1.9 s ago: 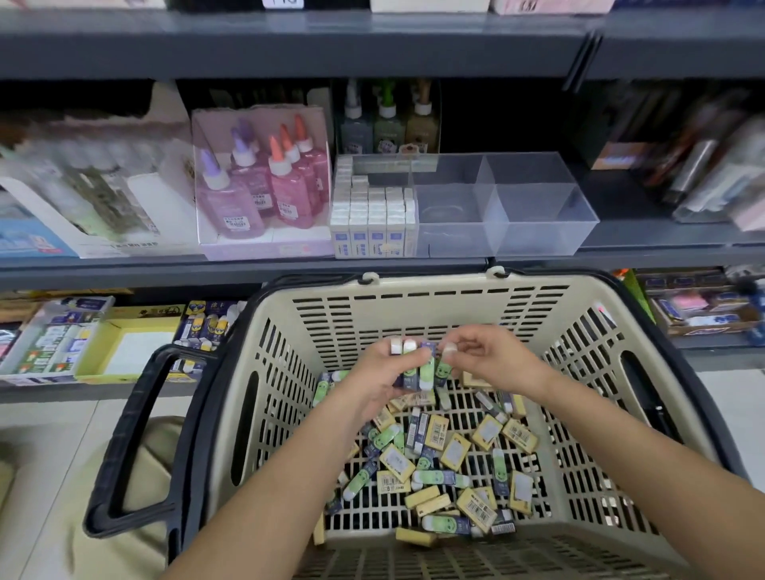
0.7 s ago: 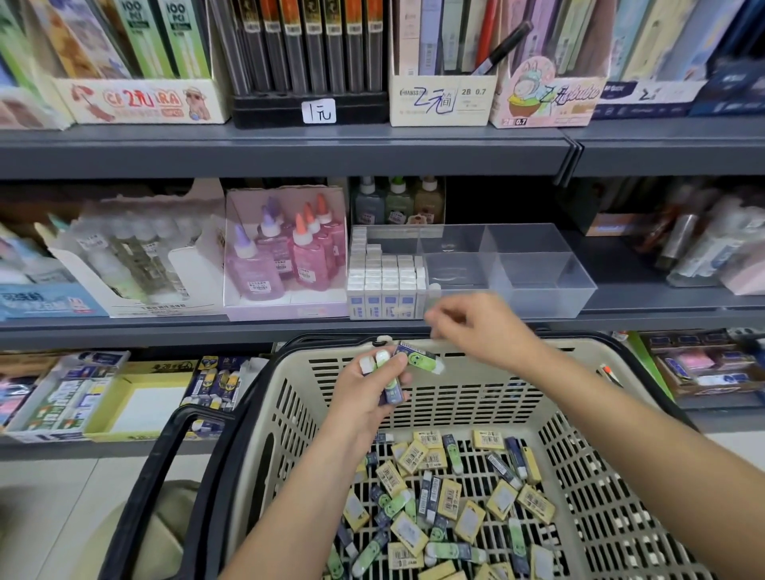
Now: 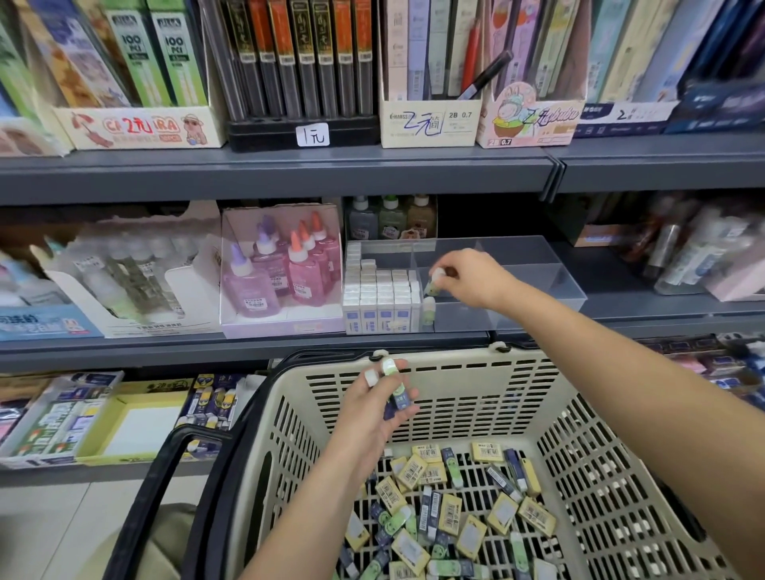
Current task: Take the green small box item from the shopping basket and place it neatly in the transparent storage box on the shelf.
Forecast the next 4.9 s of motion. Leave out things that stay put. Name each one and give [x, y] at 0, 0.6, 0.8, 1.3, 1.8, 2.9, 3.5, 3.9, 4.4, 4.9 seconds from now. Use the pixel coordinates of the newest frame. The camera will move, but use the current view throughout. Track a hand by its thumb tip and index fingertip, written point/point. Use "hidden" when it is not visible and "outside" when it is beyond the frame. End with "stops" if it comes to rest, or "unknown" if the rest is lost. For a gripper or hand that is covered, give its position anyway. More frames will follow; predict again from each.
green and navy eraser: [396, 383] [404, 367] [416, 359] [440, 271] [427, 290] hidden hidden hidden hidden hidden
green and navy eraser: [374, 383] [376, 378] [383, 368] [364, 328] [391, 317] [426, 286] hidden hidden hidden hidden
left hand: [400, 376]/[407, 365] [410, 378]/[414, 363] [420, 368]/[424, 353] [373, 332]/[376, 328] [410, 327]/[401, 313] [378, 316]/[362, 293] [416, 441]/[413, 432] [405, 512]/[403, 493] [395, 486]/[395, 489] [428, 469]/[412, 464]
right hand: [435, 274]/[431, 277] [412, 317]/[403, 311] [420, 345]/[410, 334] [440, 259]/[440, 259] [426, 272]/[423, 279] [428, 277]/[422, 279] [443, 430]/[437, 435] [425, 507]/[411, 481] [432, 499]/[440, 487] [408, 494]/[416, 475]

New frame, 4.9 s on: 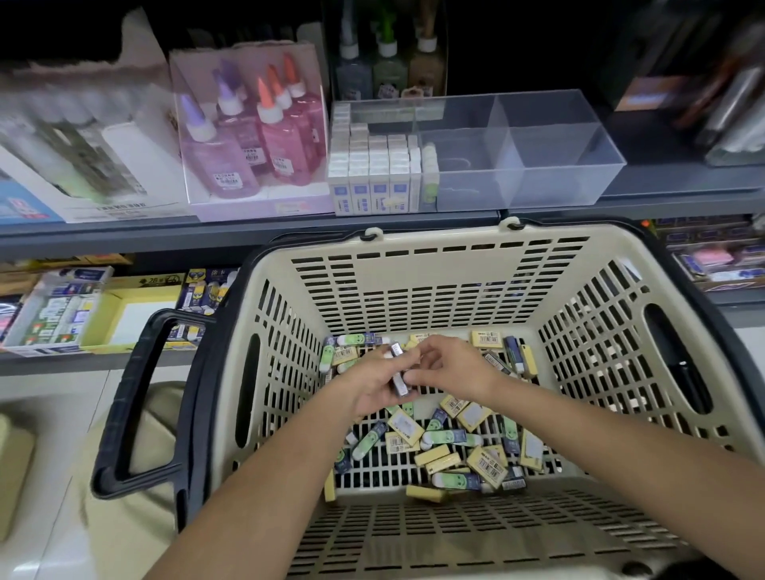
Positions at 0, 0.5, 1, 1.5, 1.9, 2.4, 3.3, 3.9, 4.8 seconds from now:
green and navy eraser: [447, 438] [447, 438] [447, 438] [447, 438] [447, 438] [447, 438] [447, 438] [452, 438] [463, 230]
green and navy eraser: [399, 371] [386, 373] [402, 361] [404, 356] [409, 381] [408, 366] [409, 375] [402, 382] [397, 266]
green and navy eraser: hidden [375, 379] [389, 366] [391, 362] [392, 384] [398, 368] [395, 376] [390, 384] [386, 261]
left hand: [426, 354]/[410, 351] [406, 375]/[404, 356] [421, 353]/[418, 346] [396, 311]/[425, 344] [431, 362]/[431, 369] [430, 334]/[431, 346] [434, 345]/[424, 352] [432, 366]/[416, 359] [435, 273]/[426, 254]
right hand: [405, 376]/[413, 359] [442, 403]/[438, 397] [413, 378]/[425, 367] [423, 364]/[426, 351] [434, 374]/[434, 364] [413, 378]/[422, 360] [432, 378]/[440, 377] [459, 441]/[459, 430] [465, 235]/[460, 222]

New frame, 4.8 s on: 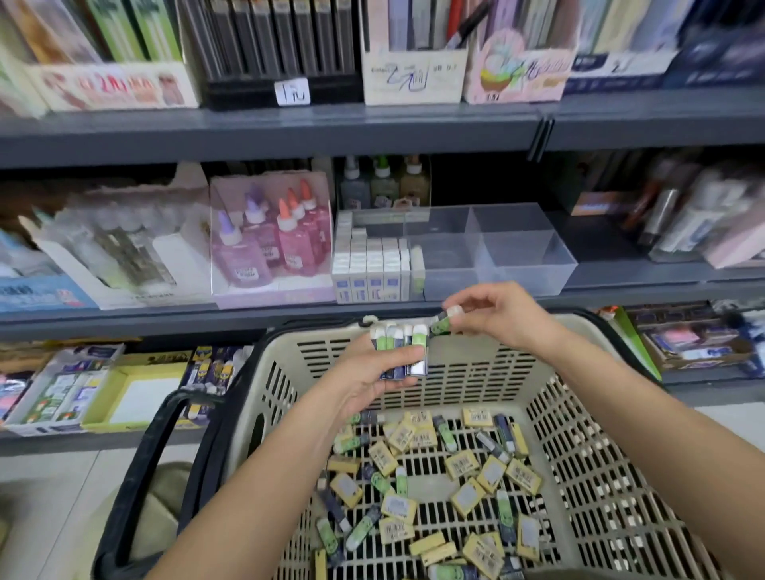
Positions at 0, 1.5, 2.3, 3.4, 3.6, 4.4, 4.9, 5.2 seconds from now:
green and navy eraser: [443, 322] [433, 234] [414, 246] stops
green and navy eraser: [418, 349] [386, 289] [432, 266] [430, 272] stops
green and navy eraser: [408, 349] [374, 290] [396, 295] [434, 264] [443, 236] [431, 263] hidden hidden
green and navy eraser: [398, 349] [364, 291] [386, 295] [403, 283] [382, 284] [390, 283] [425, 257] [433, 246]
green and navy eraser: [390, 349] [355, 291] [376, 288] [392, 281] [371, 280] [377, 281] [391, 269] [386, 273]
green and navy eraser: [380, 344] [345, 288] [366, 283] [382, 279] [360, 279] [366, 282] [376, 276] [368, 278]
left hand: [423, 356]/[415, 339] [389, 290]/[376, 276] [396, 281]/[394, 276] [418, 282]/[417, 272] [397, 278]/[395, 272] [403, 279]/[396, 271] [402, 269]/[403, 262] [393, 272]/[396, 265]
right hand: [448, 323]/[443, 312] [426, 235]/[426, 238] [435, 259]/[433, 259] [440, 247]/[434, 247] [445, 222]/[443, 222] [438, 254]/[431, 264] [434, 235]/[434, 238] [432, 238]/[433, 240]

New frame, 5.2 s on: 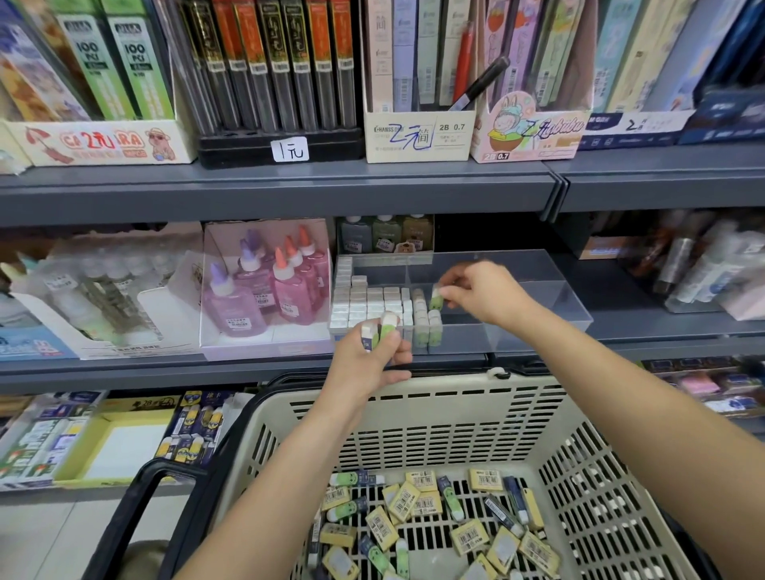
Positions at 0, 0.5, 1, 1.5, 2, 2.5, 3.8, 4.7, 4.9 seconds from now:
green and navy eraser: [387, 330] [396, 328] [416, 324] [438, 294] [437, 301] hidden hidden hidden hidden
green and navy eraser: [368, 336] [374, 336] [389, 331] [372, 343] [397, 319] [434, 306] hidden hidden hidden
green and navy eraser: hidden hidden hidden hidden hidden hidden hidden [408, 553] [428, 558]
left hand: [395, 330]/[399, 321] [401, 325]/[402, 317] [417, 330]/[423, 318] [369, 335]/[382, 334] [400, 328]/[397, 316] [405, 318]/[404, 301] [403, 436]/[407, 433] [355, 558]/[376, 537] [367, 563]/[378, 545]
right hand: [437, 290]/[437, 290] [438, 301]/[438, 312] [417, 315]/[416, 317] [441, 282]/[438, 285] [443, 296]/[444, 307] [443, 290]/[441, 287] [449, 397]/[442, 414] [412, 566]/[411, 541] [422, 568]/[427, 545]

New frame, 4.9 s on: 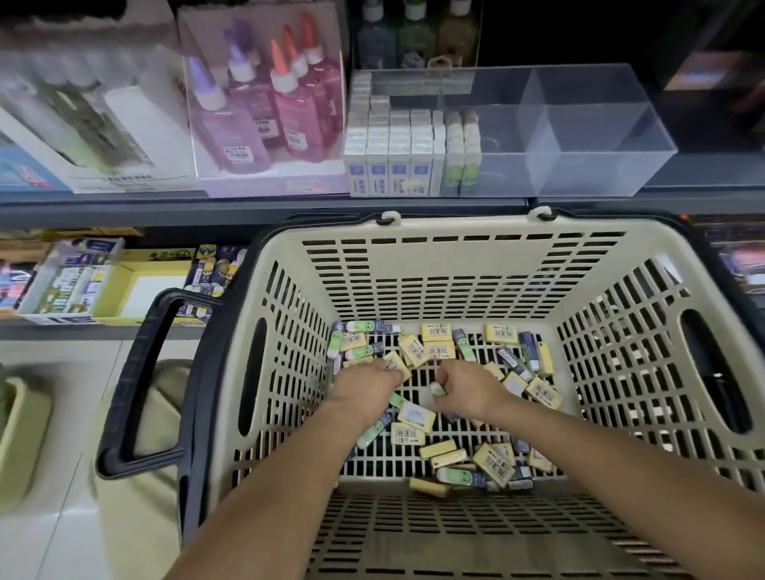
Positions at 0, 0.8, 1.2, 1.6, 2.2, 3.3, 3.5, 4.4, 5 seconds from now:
green and navy eraser: hidden hidden hidden hidden hidden hidden hidden [486, 323] [502, 200]
green and navy eraser: hidden hidden hidden hidden [520, 368] [444, 369] [447, 371] [437, 350] [463, 200]
green and navy eraser: [439, 392] [422, 366] [409, 366] [398, 365] [438, 357] [429, 365] [435, 363] [425, 345] [440, 198]
green and navy eraser: [397, 401] [408, 366] [398, 366] [391, 363] [421, 358] [416, 364] [421, 363] [415, 344] [421, 199]
left hand: [382, 393]/[393, 381] [434, 359]/[431, 350] [427, 352]/[424, 350] [416, 366]/[424, 350] [452, 350]/[448, 338] [455, 350]/[444, 350] [463, 361]/[458, 349] [457, 334]/[443, 324] [473, 198]/[456, 174]
right hand: [432, 399]/[438, 383] [442, 344]/[443, 341] [465, 354]/[481, 352] [468, 358]/[481, 351] [499, 326]/[504, 344] [450, 368]/[447, 352] [476, 343]/[480, 332] [484, 332]/[485, 327] [512, 184]/[513, 166]

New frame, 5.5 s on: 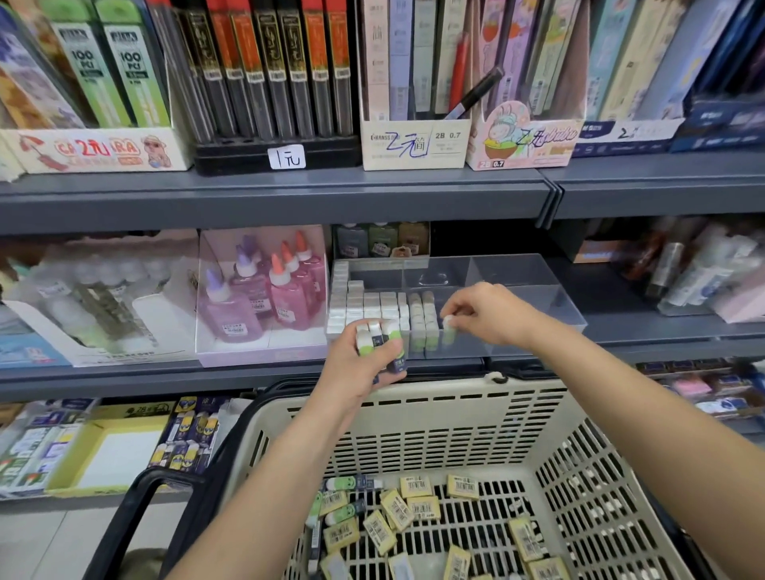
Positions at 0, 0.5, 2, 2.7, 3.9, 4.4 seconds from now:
green and navy eraser: [394, 343] [417, 349] [462, 283] [445, 315] hidden hidden
green and navy eraser: [378, 338] [399, 345] hidden [402, 325] [445, 303] hidden
green and navy eraser: [365, 342] [386, 346] [379, 333] [377, 339] [394, 320] [445, 302]
left hand: [400, 341]/[388, 326] [425, 347]/[416, 336] [399, 334]/[391, 322] [405, 334]/[403, 322] [400, 327]/[406, 322] [413, 317]/[416, 300]
right hand: [448, 315]/[441, 319] [435, 316]/[425, 314] [468, 268]/[467, 271] [451, 300]/[443, 309] [448, 295]/[441, 296] [443, 294]/[444, 294]

